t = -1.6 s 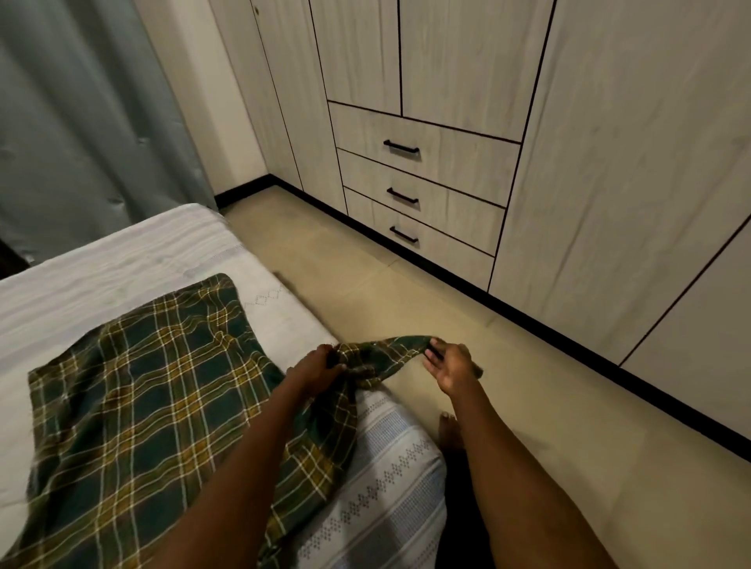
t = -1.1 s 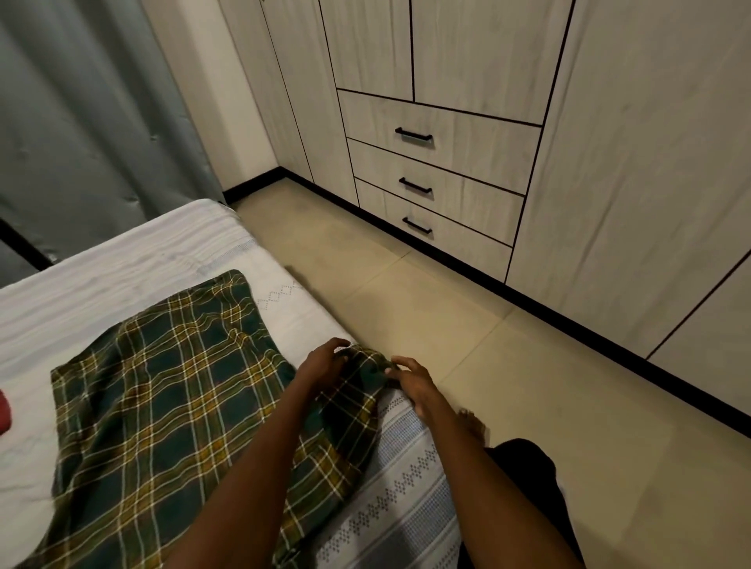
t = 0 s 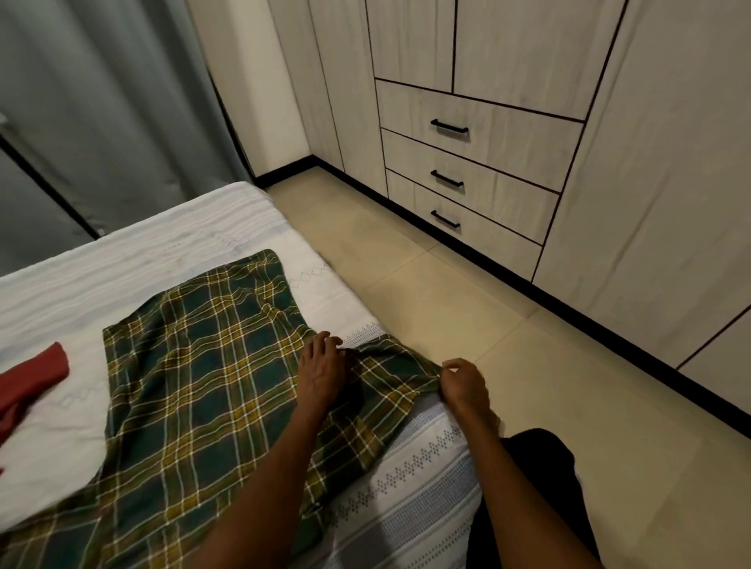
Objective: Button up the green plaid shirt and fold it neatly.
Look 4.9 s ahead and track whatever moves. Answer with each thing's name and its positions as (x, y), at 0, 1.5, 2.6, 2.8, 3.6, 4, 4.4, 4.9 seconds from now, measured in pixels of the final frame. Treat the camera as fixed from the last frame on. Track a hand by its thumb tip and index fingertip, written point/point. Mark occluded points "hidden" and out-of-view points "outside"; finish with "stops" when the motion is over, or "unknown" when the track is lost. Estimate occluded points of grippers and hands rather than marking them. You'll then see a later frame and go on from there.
green plaid shirt: (223, 405) (239, 369) (220, 364) (230, 363) (232, 375) (232, 385) (218, 387) (220, 398)
left hand: (346, 355)/(338, 342) (135, 321)/(123, 324) (88, 315)/(88, 326) (101, 321)/(94, 332) (101, 340)/(89, 346) (147, 379)/(130, 378) (157, 418)/(140, 407) (143, 446)/(122, 446)
right hand: (445, 371)/(439, 367) (263, 249)/(264, 257) (255, 247)/(251, 240) (264, 252)/(260, 249) (270, 257)/(275, 244) (264, 300)/(271, 286) (251, 362)/(256, 334) (286, 374)/(300, 347)

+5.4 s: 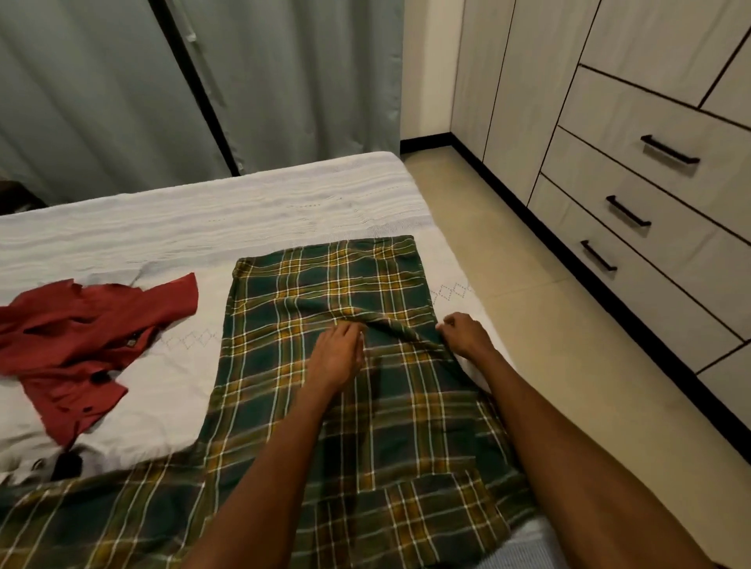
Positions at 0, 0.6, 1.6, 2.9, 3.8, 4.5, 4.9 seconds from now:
green plaid shirt: (340, 405) (345, 357) (342, 335) (343, 382) (343, 352) (315, 374) (319, 372)
left hand: (364, 340)/(364, 326) (377, 279)/(366, 260) (364, 223)/(362, 225) (435, 370)/(427, 341) (431, 263)/(405, 273) (329, 263)/(340, 271) (322, 267)/(328, 258)
right hand: (437, 325)/(441, 327) (414, 259)/(422, 256) (407, 229)/(410, 233) (450, 386)/(460, 365) (436, 311)/(442, 313) (361, 315)/(359, 301) (333, 332)/(338, 312)

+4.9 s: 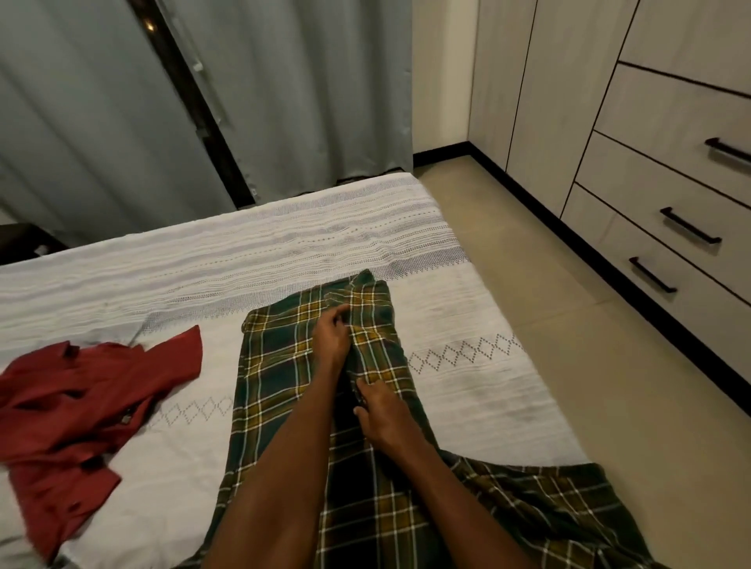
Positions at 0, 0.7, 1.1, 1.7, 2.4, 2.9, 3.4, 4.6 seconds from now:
green plaid shirt: (340, 452) (348, 493) (346, 505) (334, 546) (310, 555) (315, 540) (331, 515) (345, 428)
left hand: (340, 319)/(346, 307) (493, 444)/(479, 441) (543, 478)/(517, 472) (475, 494)/(459, 488) (398, 547)/(385, 534) (371, 537)/(363, 558) (358, 473)/(357, 485) (341, 294)/(331, 300)
right hand: (355, 405)/(360, 376) (581, 541)/(591, 540) outside outside outside outside (415, 509)/(411, 503) (384, 288)/(385, 279)

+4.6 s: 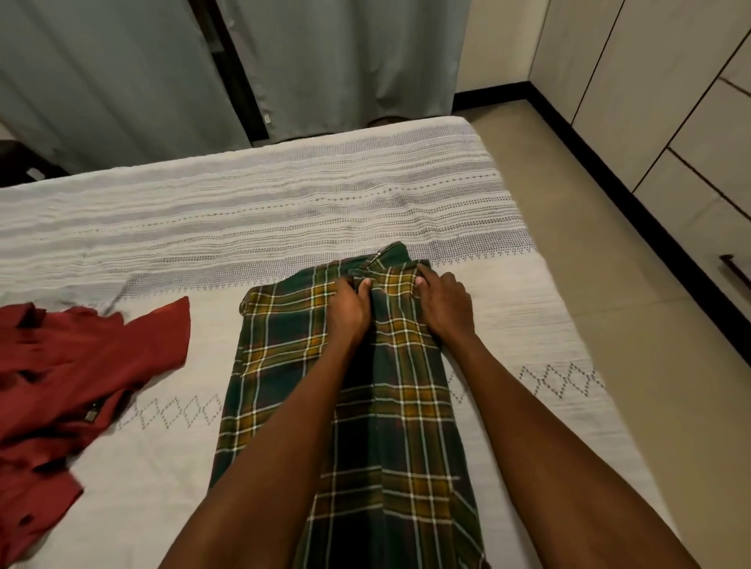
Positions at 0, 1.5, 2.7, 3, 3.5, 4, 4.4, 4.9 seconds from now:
green plaid shirt: (358, 452) outside outside outside outside outside (358, 482) (349, 424)
left hand: (366, 280)/(353, 284) outside outside unknown
right hand: (423, 278)/(425, 264) outside unknown

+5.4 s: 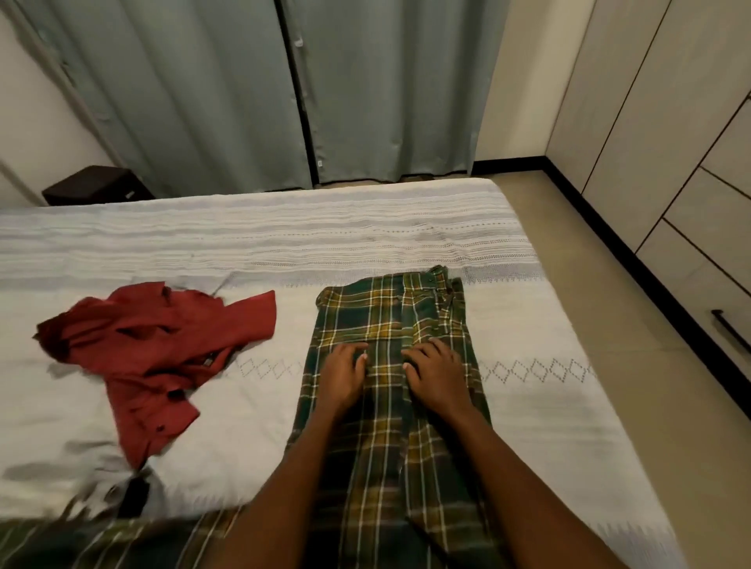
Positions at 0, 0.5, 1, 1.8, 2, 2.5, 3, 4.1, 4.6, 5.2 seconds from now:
green plaid shirt: (385, 422) (390, 467) (390, 428) (407, 426) (410, 431) (402, 455) (410, 479) outside (432, 553) (435, 537)
left hand: (364, 354)/(366, 347) (271, 467)/(270, 443) (289, 413)/(278, 415) (351, 408)/(352, 402) (368, 425)/(380, 411) (305, 469)/(332, 451) outside outside outside outside
right hand: (407, 364)/(404, 353) (343, 451)/(344, 436) (318, 341)/(328, 322) (373, 307)/(364, 305) (402, 327)/(405, 315) (352, 392)/(347, 384) (226, 533)/(229, 509) (322, 485)/(313, 498) (429, 522)/(419, 532) outside/(459, 553)

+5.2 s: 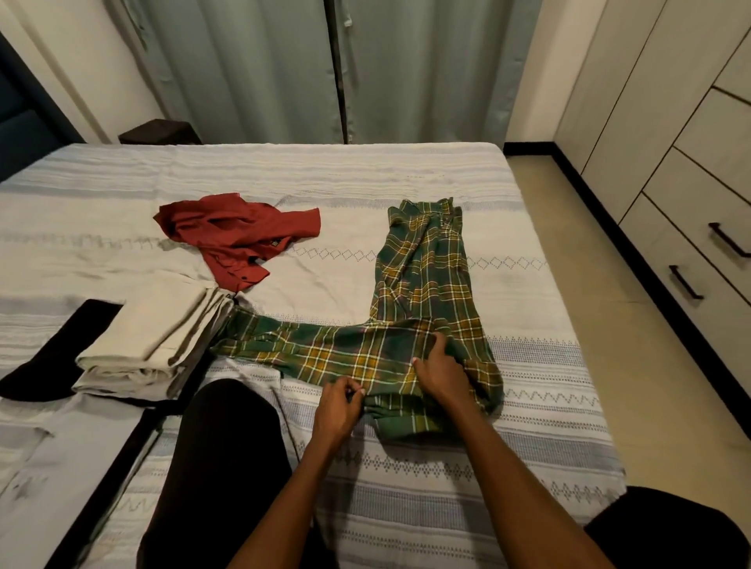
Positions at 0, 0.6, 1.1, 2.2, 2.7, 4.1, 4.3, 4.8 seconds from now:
green plaid shirt: (425, 314) (424, 315) (417, 309) (415, 265) (418, 265) (422, 308) (423, 307) (415, 297)
left hand: (362, 391)/(359, 394) (370, 377)/(378, 363) (374, 277)/(381, 278) (396, 199)/(399, 197) (394, 206)/(392, 206) (331, 333)/(339, 321) (283, 336)/(259, 328) (240, 340)/(241, 343)
right hand: (418, 356)/(438, 334) (401, 350)/(409, 331) (413, 268)/(412, 268) (409, 205)/(404, 200) (408, 216)/(407, 211) (388, 301)/(387, 307) (335, 311)/(331, 310) (267, 334)/(247, 337)

